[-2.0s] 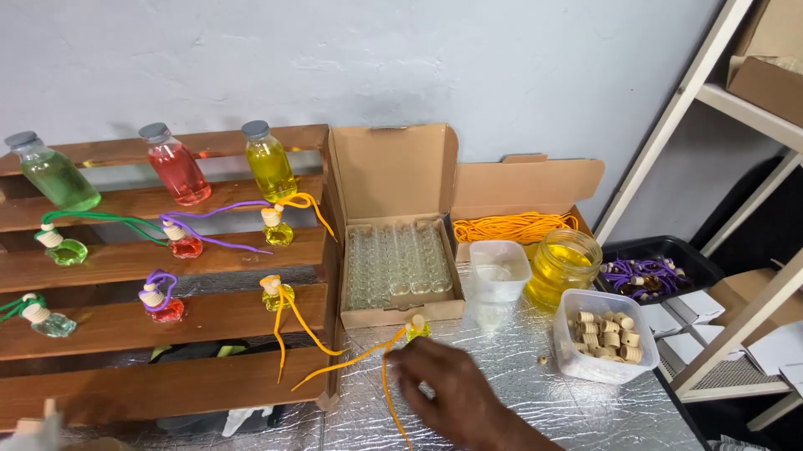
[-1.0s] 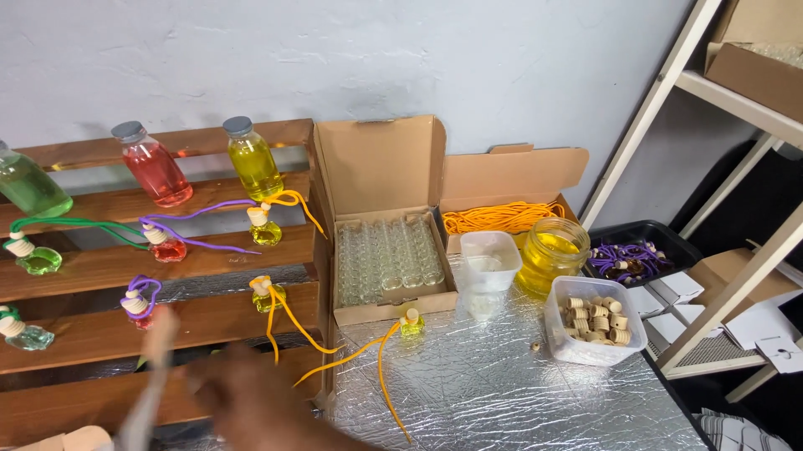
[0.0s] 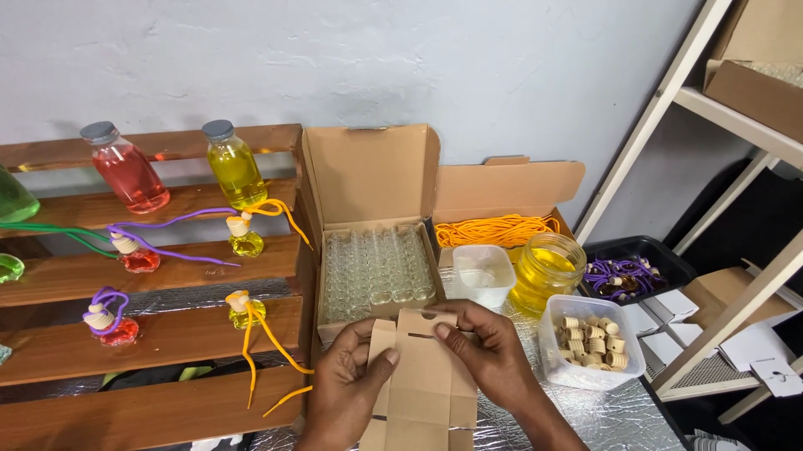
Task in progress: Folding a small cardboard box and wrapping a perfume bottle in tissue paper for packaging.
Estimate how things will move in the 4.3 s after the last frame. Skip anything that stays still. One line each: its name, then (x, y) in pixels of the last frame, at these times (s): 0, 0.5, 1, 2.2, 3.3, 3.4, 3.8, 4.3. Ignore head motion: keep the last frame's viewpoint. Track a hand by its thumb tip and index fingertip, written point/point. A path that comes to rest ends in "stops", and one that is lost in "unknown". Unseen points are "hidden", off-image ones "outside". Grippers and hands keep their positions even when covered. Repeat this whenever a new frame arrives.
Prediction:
small folding cardboard box, white outside and brown inside: (423, 382) (414, 399) (405, 383) (396, 390) (394, 399) (392, 400) (390, 406) (384, 410)
left hand: (396, 352)/(391, 325) (382, 356)/(386, 350) (368, 353)/(370, 344) (349, 342)/(365, 317) (369, 348)/(373, 331) (370, 351)/(373, 333) (373, 352)/(369, 343) (358, 348)/(359, 330)
right hand: (437, 329)/(426, 312) (432, 341)/(422, 326) (433, 337)/(443, 329) (421, 344)/(425, 346) (435, 340)/(422, 335) (428, 343)/(421, 337) (420, 342)/(433, 309) (406, 356)/(393, 337)

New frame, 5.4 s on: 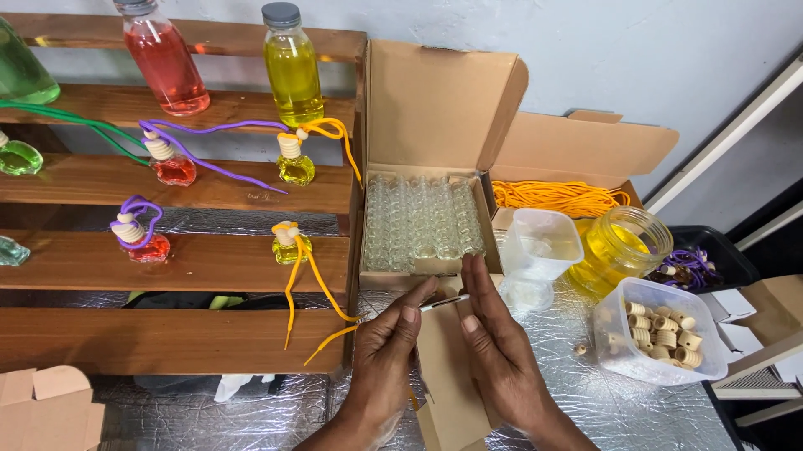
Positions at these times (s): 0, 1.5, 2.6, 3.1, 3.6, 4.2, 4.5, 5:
small folding cardboard box, white outside and brown inside: (448, 373) (468, 380) (471, 321) (463, 311) (443, 300) (428, 292) (398, 268) (404, 276)
small yellow perfume bottle with wooden cap and orange cord: hidden hidden hidden hidden hidden hidden (445, 303) (464, 306)
left hand: (416, 307)/(435, 280) (442, 314)/(454, 296) (420, 311)/(425, 295) (421, 322)/(446, 308) (405, 309)/(420, 312) (393, 293)/(410, 289) (354, 281)/(372, 269) (365, 282)/(382, 273)
right hand: (467, 322)/(477, 260) (467, 340)/(451, 283) (507, 304)/(500, 275) (565, 289)/(568, 281) (469, 320)/(456, 307) (532, 288)/(523, 266) (463, 317)/(454, 277) (471, 315)/(469, 291)

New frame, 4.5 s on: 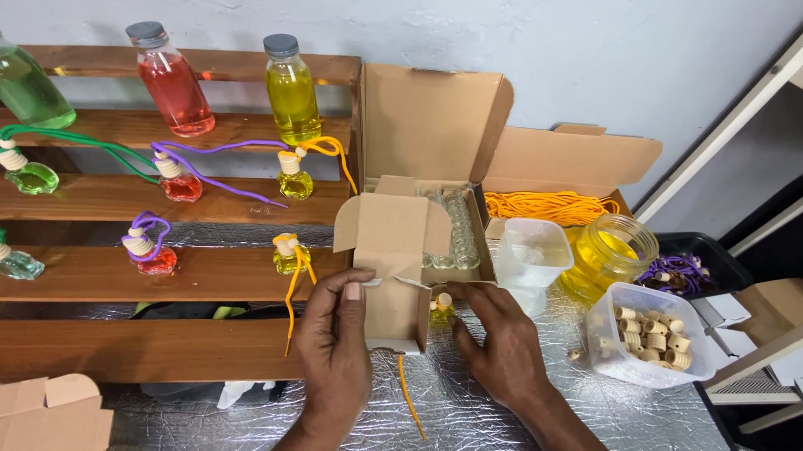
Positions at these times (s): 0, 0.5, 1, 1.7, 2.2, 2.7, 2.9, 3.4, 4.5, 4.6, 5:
small folding cardboard box, white outside and brown inside: (394, 276) (400, 284) (451, 313) (453, 310) (432, 308) (442, 314) (446, 315) (455, 318) (451, 323) (448, 320) (447, 317)
small yellow perfume bottle with wooden cap and orange cord: (442, 311) (460, 313) (457, 350) (437, 369) (421, 345) (433, 354) (437, 360) (443, 370) (442, 364) stops
left hand: (352, 289)/(370, 277) (363, 290)/(379, 282) (416, 321)/(431, 315) (421, 325)/(437, 324) (393, 308)/(410, 302) (407, 315)/(422, 308) (410, 318)/(424, 312) (419, 325)/(436, 323) (421, 324)/(431, 318) stops
right hand: (459, 324)/(449, 286) (467, 322)/(465, 299) (467, 359)/(453, 331) (445, 353)/(427, 347) (443, 421)/(444, 408) (461, 367)/(462, 362) (455, 361)/(448, 341) (455, 355)/(445, 337) (482, 357)/(491, 334) (481, 377)/(484, 350) (464, 356)/(461, 342)

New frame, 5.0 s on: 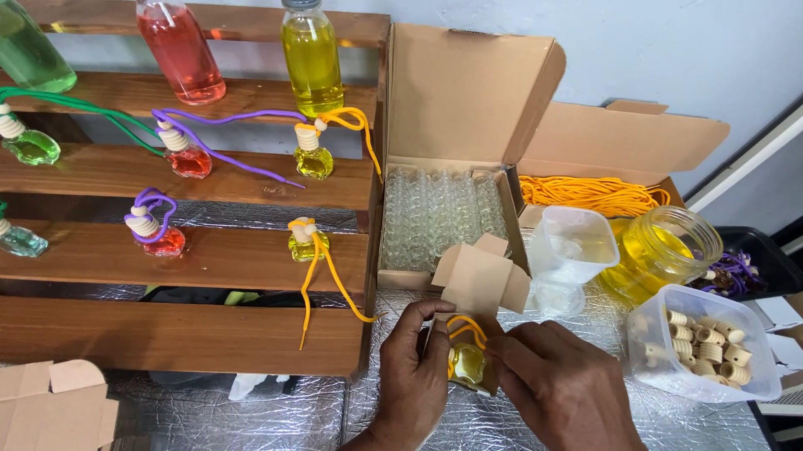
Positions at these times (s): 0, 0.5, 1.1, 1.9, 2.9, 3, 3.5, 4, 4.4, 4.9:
small folding cardboard box, white outside and brown inside: (474, 313) (476, 315) (462, 308) (470, 314) (487, 331) (484, 329) (466, 351) (455, 346) (498, 345) (506, 348)
small yellow perfume bottle with wooden cap and orange cord: (465, 363) (464, 363) (457, 354) (460, 363) (468, 374) (464, 371) (462, 369) (448, 365) (502, 351) (504, 355)
left hand: (442, 320)/(453, 311) (438, 325)/(452, 312) (429, 316)/(443, 303) (439, 315)/(449, 308) (463, 327)/(462, 329) (456, 323)/(456, 326) (435, 318)/(448, 299) (419, 322)/(439, 301) (438, 303)/(477, 298) (461, 321)/(475, 299)
right hand: (493, 358)/(490, 342) (489, 370)/(476, 323) (487, 354)/(488, 355) (474, 357)/(460, 327) (531, 312)/(546, 256) (554, 307)/(548, 258) (487, 349)/(472, 322) (460, 393)/(457, 316) (506, 384)/(494, 309) (507, 400)/(493, 297)

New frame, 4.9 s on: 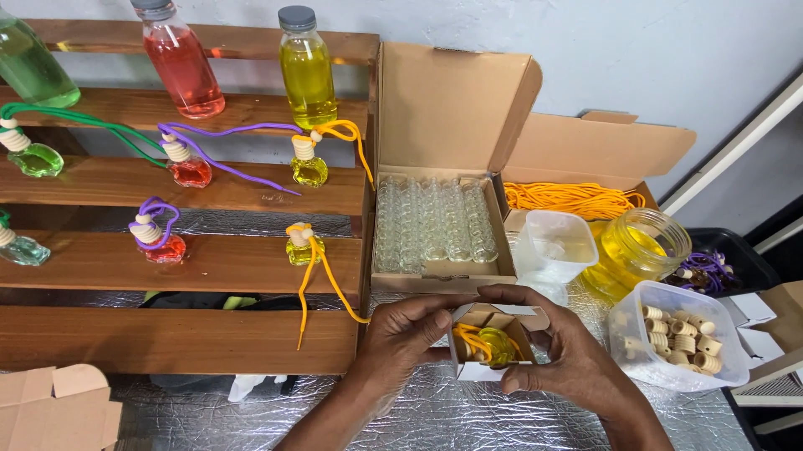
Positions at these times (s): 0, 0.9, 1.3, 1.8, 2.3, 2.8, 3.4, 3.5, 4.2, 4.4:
small folding cardboard box, white outside and brown inside: (494, 341) (481, 335) (485, 313) (467, 333) (486, 341) (497, 345) (499, 345) (499, 345) (485, 354) (484, 346)
small yellow perfume bottle with wooden cap and orange cord: (493, 347) (482, 342) (486, 321) (472, 334) (486, 353) (488, 359) (489, 358) (489, 358) (485, 347) (484, 344)
left hand: (452, 316)/(465, 297) (436, 306)/(455, 294) (457, 326)/(453, 279) (436, 317)/(452, 292) (455, 323)/(480, 300) (462, 327)/(480, 303) (463, 327)/(484, 311) (463, 326)/(483, 309) (469, 332)/(485, 306) (463, 323)/(482, 302)
right hand: (496, 388)/(482, 294) (473, 371)/(479, 281) (471, 339)/(498, 259) (516, 356)/(468, 287) (505, 321)/(492, 292) (518, 308)/(502, 285) (526, 298)/(510, 292) (522, 299)/(504, 292) (474, 350)/(463, 303) (510, 361)/(466, 285)

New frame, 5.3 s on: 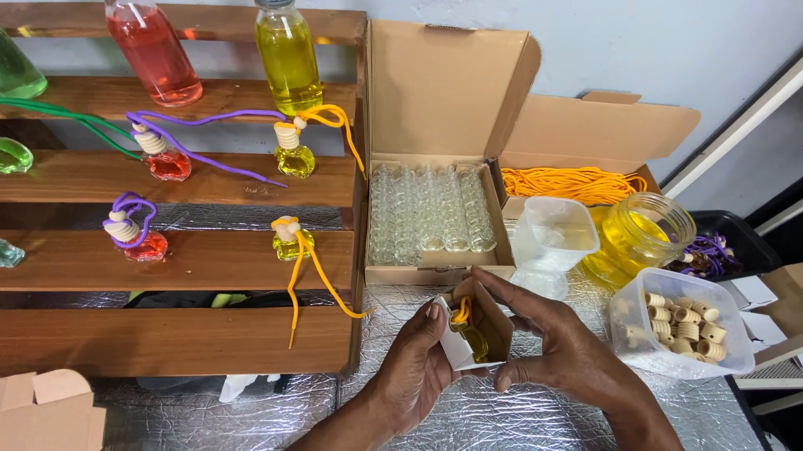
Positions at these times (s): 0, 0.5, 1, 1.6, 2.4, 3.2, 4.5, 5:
small folding cardboard box, white outside and brown inside: (473, 327) (476, 316) (479, 316) (473, 321) (475, 323) (489, 321) (464, 326) (440, 339)
left hand: (438, 304)/(471, 296) (431, 300)/(465, 299) (433, 301)/(465, 301) (439, 307)/(469, 289) (464, 329)/(462, 277) (470, 347)/(467, 293) (420, 298)/(447, 268) (419, 295)/(442, 291)
right hand: (491, 388)/(479, 274) (486, 343)/(483, 259) (498, 337)/(486, 258) (491, 351)/(474, 268) (464, 353)/(464, 288) (495, 342)/(487, 291) (496, 334)/(468, 301) (477, 350)/(440, 314)

